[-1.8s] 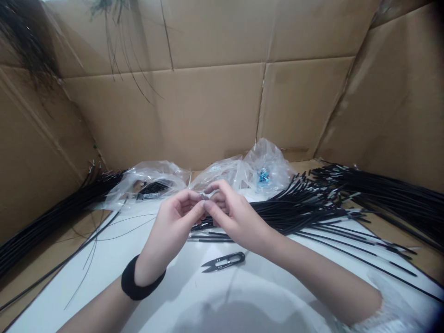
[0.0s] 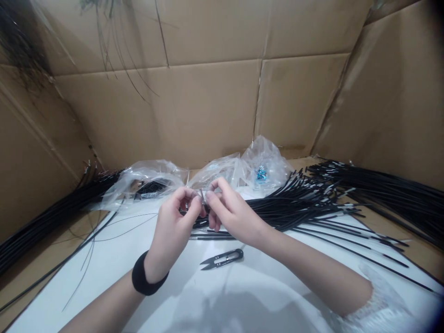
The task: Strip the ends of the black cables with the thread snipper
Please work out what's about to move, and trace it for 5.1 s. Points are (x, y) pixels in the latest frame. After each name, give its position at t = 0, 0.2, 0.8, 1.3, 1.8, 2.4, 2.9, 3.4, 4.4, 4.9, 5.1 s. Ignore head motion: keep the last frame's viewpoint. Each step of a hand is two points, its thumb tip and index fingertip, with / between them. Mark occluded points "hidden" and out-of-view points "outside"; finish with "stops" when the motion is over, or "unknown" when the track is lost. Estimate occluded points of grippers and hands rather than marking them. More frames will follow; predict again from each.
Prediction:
black thread snipper: (222, 259) (222, 259) (222, 259) (222, 259) (222, 259) (222, 259) (222, 259) (218, 262) (245, 205) (242, 212) (241, 210)
black cable: (205, 204) (205, 204) (206, 202) (207, 203) (205, 203) (205, 202) (209, 197) (209, 204) (219, 225) (225, 240) (229, 240)
left hand: (203, 198)/(201, 205) (202, 198)/(201, 204) (206, 203)/(205, 205) (208, 200)/(204, 214) (205, 200)/(201, 210) (201, 198)/(200, 209) (214, 203)/(215, 199) (209, 196)/(212, 193) (222, 215)/(223, 227) (224, 220)/(220, 234) (223, 216)/(216, 228)
right hand: (204, 196)/(208, 199) (202, 197)/(210, 205) (205, 196)/(212, 207) (207, 198)/(213, 208) (205, 200)/(210, 208) (207, 199)/(211, 206) (210, 187)/(216, 197) (220, 267)/(215, 251) (249, 213)/(249, 214) (239, 216)/(237, 224) (239, 214)/(236, 222)

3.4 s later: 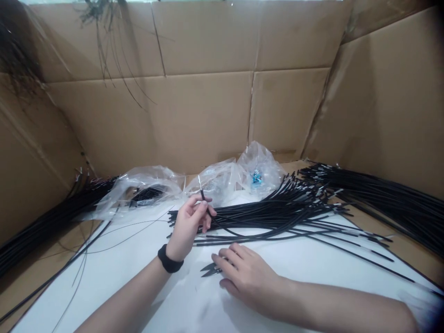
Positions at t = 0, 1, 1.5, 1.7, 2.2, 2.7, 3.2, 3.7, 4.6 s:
black thread snipper: (218, 267) (244, 210) (241, 217) (240, 214) (234, 180) (239, 176) (245, 173) (263, 164) (259, 166)
black cable: (207, 209) (218, 230) (225, 245) (228, 245) (232, 242) (244, 258) (230, 277) (237, 262) (235, 265)
left hand: (208, 201)/(210, 198) (221, 220)/(222, 232) (223, 225)/(220, 238) (222, 221)/(215, 233) (212, 180)/(213, 184) (218, 177)/(217, 174) (224, 179)/(223, 183) (228, 190)/(228, 192) (231, 187)/(226, 189)
right hand: (220, 272)/(215, 257) (247, 217)/(247, 217) (238, 220)/(236, 228) (238, 218)/(235, 227) (230, 182)/(225, 187) (233, 180)/(228, 181) (241, 179)/(243, 178) (234, 178)/(236, 177) (257, 172)/(255, 170)

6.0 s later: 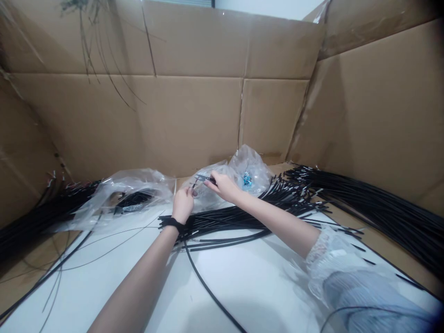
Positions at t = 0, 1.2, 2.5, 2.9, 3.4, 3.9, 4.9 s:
black thread snipper: (209, 179) (205, 190) (203, 191) (205, 193) (225, 172) (217, 175) (198, 182)
black cable: (198, 276) (198, 274) (196, 274) (197, 274) (208, 268) (208, 269) (194, 269)
left hand: (191, 188)/(196, 195) (196, 195)/(198, 199) (195, 196)/(198, 202) (195, 194)/(198, 200) (197, 183)/(196, 185) (204, 188)/(201, 192) (192, 191)/(189, 193)
right hand: (204, 183)/(210, 182) (202, 193)/(208, 192) (203, 193)/(207, 194) (206, 195)/(211, 197) (216, 172)/(217, 182) (207, 180)/(208, 184) (195, 187)/(192, 185)

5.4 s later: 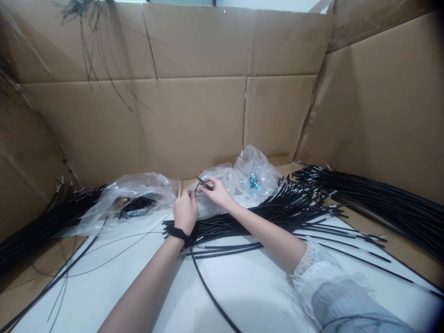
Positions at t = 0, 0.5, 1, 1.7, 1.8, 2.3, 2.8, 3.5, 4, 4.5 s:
black thread snipper: (206, 184) (211, 196) (211, 196) (211, 199) (210, 199) (222, 178) (234, 165) (252, 164) (247, 164) (246, 168)
black cable: (202, 277) (198, 278) (199, 279) (198, 278) (198, 278) (202, 276) (220, 284) (199, 281) (201, 282) (190, 296)
left hand: (193, 194)/(194, 196) (199, 196)/(199, 206) (202, 199)/(202, 208) (202, 201)/(204, 209) (203, 201)/(204, 208) (202, 194)/(203, 200) (210, 189)/(211, 191) (225, 194)/(223, 213) (230, 199)/(225, 219) (215, 198)/(217, 204)
right hand: (200, 189)/(199, 187) (210, 200)/(212, 199) (209, 200)/(213, 202) (208, 201)/(213, 206) (208, 201)/(212, 206) (216, 180)/(219, 188) (220, 173)/(217, 170) (230, 176)/(231, 177) (232, 174)/(230, 175) (231, 181)/(222, 178)

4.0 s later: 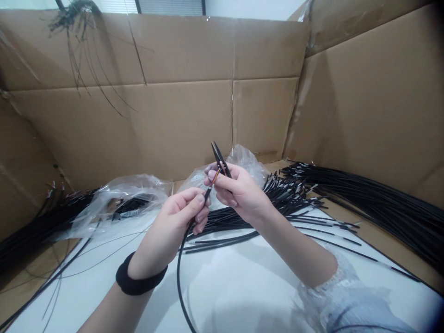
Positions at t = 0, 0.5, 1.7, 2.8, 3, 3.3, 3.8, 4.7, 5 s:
black thread snipper: (221, 162) (221, 165) (226, 171) (209, 187) (213, 178) (215, 173) (211, 179) (216, 182) (215, 182)
black cable: (179, 264) (169, 275) (172, 274) (168, 306) (170, 302) (169, 285) (177, 294) (183, 301) (181, 310)
left hand: (208, 193)/(203, 211) (195, 192)/(199, 199) (197, 195)/(197, 207) (194, 198)/(193, 202) (196, 197)/(196, 202) (201, 198)/(204, 196) (194, 197)/(196, 196) (193, 199)/(194, 191) (200, 204)/(201, 196)
right hand: (207, 171)/(208, 172) (206, 177)/(201, 175) (213, 179)/(214, 176) (213, 191)/(208, 187) (203, 188)/(204, 186) (200, 187)/(202, 186) (198, 187)/(201, 189) (198, 189)/(197, 186) (205, 191)/(204, 191)

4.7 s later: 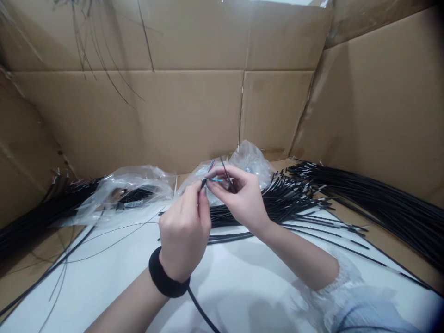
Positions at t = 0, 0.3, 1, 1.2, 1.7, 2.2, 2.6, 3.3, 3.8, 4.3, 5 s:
black thread snipper: (228, 176) (226, 176) (236, 175) (235, 174) (236, 172) (217, 174) (211, 183) (208, 182) (215, 180) (213, 182) (221, 167)
black cable: (192, 296) (189, 304) (191, 289) (191, 290) (193, 291) (187, 268) (193, 264) (194, 258) (192, 255) (193, 255) (199, 248)
left hand: (202, 193)/(203, 184) (209, 198)/(210, 190) (198, 190)/(198, 179) (202, 195)/(203, 180) (204, 191)/(204, 184) (198, 185)/(201, 193) (197, 184)/(201, 191) (198, 185)/(201, 191) (199, 189)/(201, 195) (200, 185)/(201, 188) (201, 175)/(203, 168)
right hand: (208, 182)/(207, 179) (214, 185)/(214, 185) (211, 178)/(216, 174) (205, 180)/(210, 184) (208, 178)/(213, 183) (206, 179)/(210, 180) (207, 186)/(211, 185) (204, 184)/(209, 188) (209, 182)/(216, 190) (208, 182)/(216, 190) (210, 171)/(210, 168)

